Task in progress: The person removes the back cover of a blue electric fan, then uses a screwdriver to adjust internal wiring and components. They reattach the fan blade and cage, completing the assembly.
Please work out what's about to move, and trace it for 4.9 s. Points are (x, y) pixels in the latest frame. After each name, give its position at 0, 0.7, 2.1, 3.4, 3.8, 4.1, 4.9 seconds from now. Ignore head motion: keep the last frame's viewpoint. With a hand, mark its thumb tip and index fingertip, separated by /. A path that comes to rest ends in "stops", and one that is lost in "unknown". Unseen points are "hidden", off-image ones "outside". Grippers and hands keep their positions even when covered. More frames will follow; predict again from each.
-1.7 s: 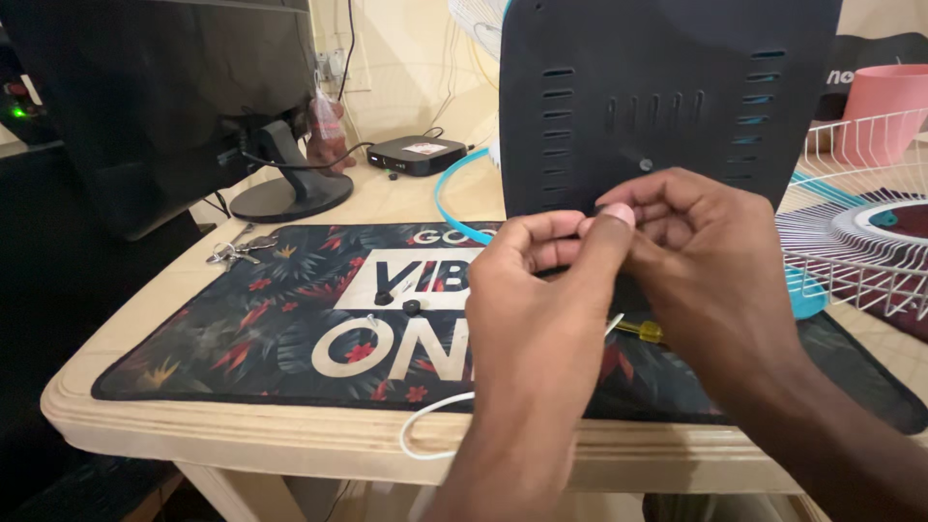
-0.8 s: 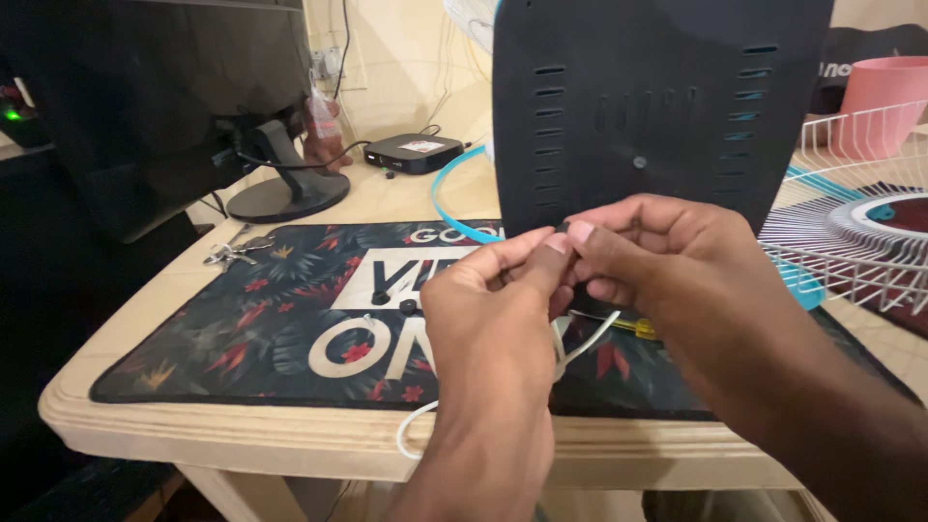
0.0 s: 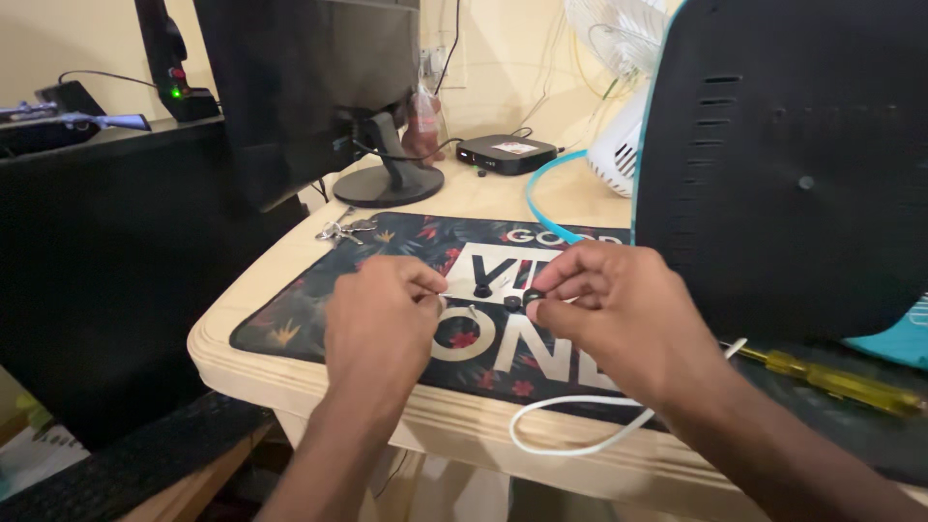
black vented fan base cover: (805, 152) (805, 152) (826, 143) (852, 150) (844, 151) (763, 152) (436, 281)
small black rubber foot: (534, 299) (518, 330) (513, 320) stops
left hand: (437, 300)/(440, 284) (426, 307)/(424, 270) (691, 165)/(649, 137) (724, 142)/(647, 160) (664, 162)/(614, 172) (535, 208)/(535, 200) (234, 225)/(364, 276)
right hand: (535, 313)/(542, 303) (510, 335)/(514, 300) outside outside outside (893, 183)/(927, 155) (567, 304)/(581, 279)

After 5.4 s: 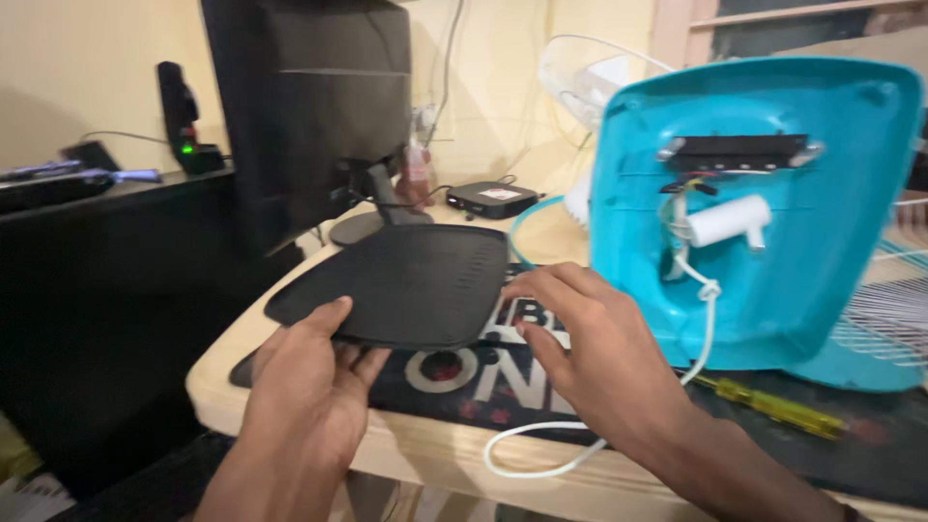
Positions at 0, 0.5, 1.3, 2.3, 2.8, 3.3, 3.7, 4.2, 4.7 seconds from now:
black vented fan base cover: (399, 284) (429, 297) (513, 292) stops
yellow screwdriver: (768, 405) (768, 405) (768, 405) (869, 264) (803, 185) (742, 209) (729, 217) (736, 216) (741, 213)
blue electric fan body: (742, 215) (742, 215) (742, 215) (748, 202) (741, 204) (722, 194) (716, 193) (725, 196) (726, 197)
left hand: (340, 306)/(339, 306) (384, 328)/(308, 329) (446, 269)/(429, 243) (674, 192)/(624, 148) (599, 103)/(616, 115) (624, 119)/(627, 161) (621, 141)/(622, 166) (634, 136)/(632, 155) (634, 131)/(632, 158)
right hand: (521, 328)/(509, 294) (614, 336)/(603, 320) (787, 384)/(792, 365) (898, 278)/(880, 256) (828, 230)/(843, 231) (766, 252)/(751, 249) (749, 252)/(731, 257) (759, 247)/(741, 253) (764, 236)/(743, 244)

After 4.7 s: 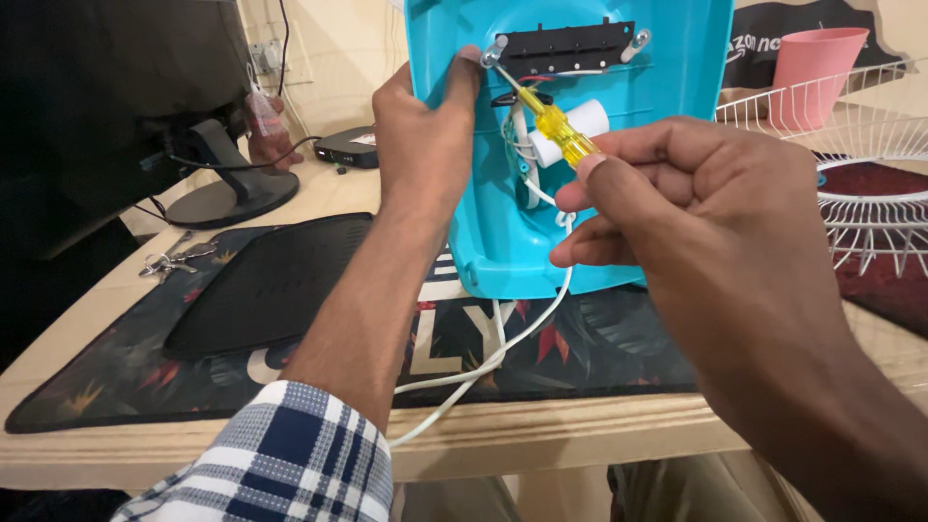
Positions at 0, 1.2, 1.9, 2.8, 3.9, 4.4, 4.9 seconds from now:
yellow screwdriver: (557, 128) (575, 74) (543, 66) (532, 72) (560, 99) (560, 106) (577, 108)
blue electric fan body: (567, 116) (565, 124) (538, 128) (535, 132) (539, 129) (543, 134) (566, 125)
right hand: (598, 155)/(585, 168) (607, 86)/(592, 83) (537, 67)/(554, 55) (542, 71)/(560, 77) (554, 123)/(570, 93) (556, 110)/(536, 76) (588, 154)/(607, 86)

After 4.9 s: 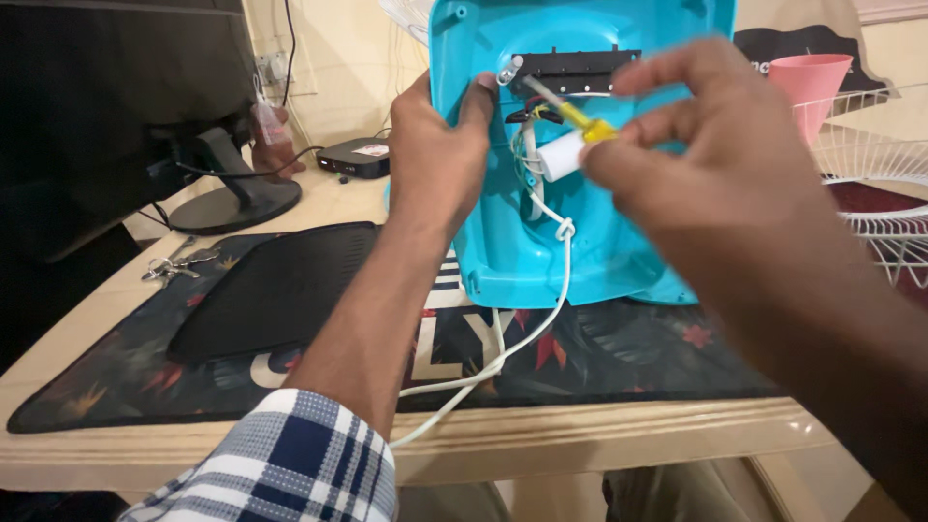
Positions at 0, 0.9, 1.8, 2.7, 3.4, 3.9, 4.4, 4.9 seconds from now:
yellow screwdriver: (587, 125) (601, 112) (597, 107) (602, 96) (585, 102) (594, 103) (597, 99) (589, 110)
left hand: (487, 75)/(487, 88) (511, 108)/(502, 84) (518, 106)/(500, 82) (515, 109)/(500, 79) stops
right hand: (598, 169)/(616, 105) (634, 132)/(607, 152) (622, 102)/(626, 189) (622, 112)/(589, 75) (576, 115)/(584, 79) (595, 119)/(561, 82) (592, 96)/(614, 93) (579, 130)/(582, 101)

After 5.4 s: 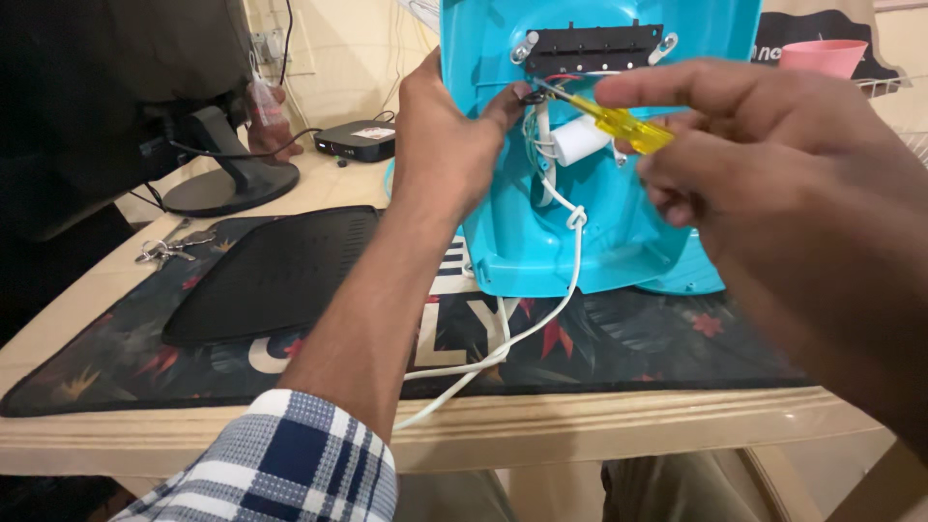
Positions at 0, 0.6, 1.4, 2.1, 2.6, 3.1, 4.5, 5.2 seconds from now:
yellow screwdriver: (624, 126) (616, 114) (618, 108) (609, 107) (583, 56) (640, 67) (608, 64) (615, 52)
left hand: (518, 92)/(498, 67) (530, 75)/(511, 51) (525, 80)/(507, 60) (525, 81)/(505, 64) (527, 78)/(503, 50) stops
right hand: (652, 168)/(616, 103) (650, 147)/(633, 184) (670, 123)/(635, 159) (659, 117)/(628, 164) (604, 64)/(600, 44) (655, 78)/(628, 61) (630, 95)/(608, 51) (650, 74)/(639, 64)

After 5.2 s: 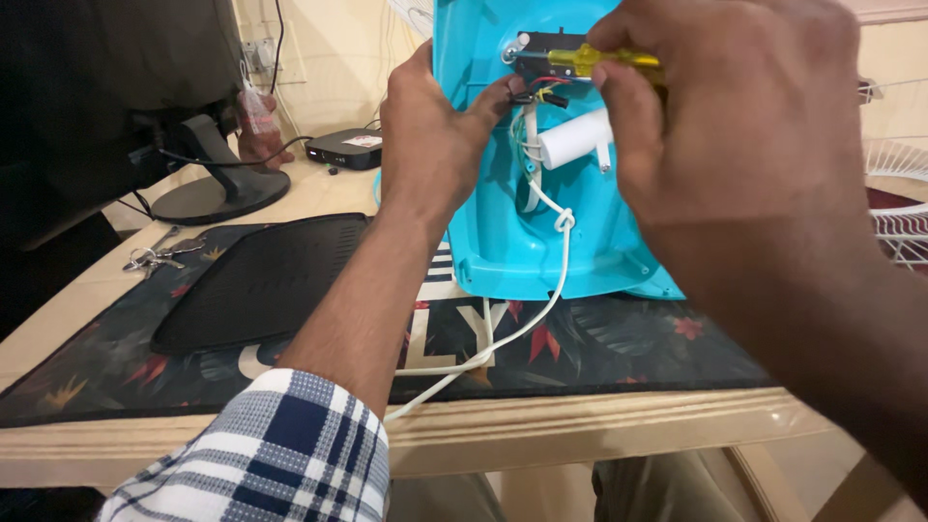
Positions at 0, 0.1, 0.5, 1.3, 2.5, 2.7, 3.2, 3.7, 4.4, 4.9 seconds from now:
yellow screwdriver: (594, 61) (599, 60) (618, 52) (623, 69) (609, 77) (612, 62) (635, 89) (617, 92) (608, 69) (598, 71)
right hand: (628, 83)/(617, 72) (630, 75)/(616, 65) (642, 74)/(626, 36) (628, 71)/(635, 61) (613, 98)/(635, 57) (606, 87)/(628, 55) (664, 104)/(644, 91) (645, 99)/(624, 124) (618, 101)/(619, 40) (599, 93)/(588, 52)

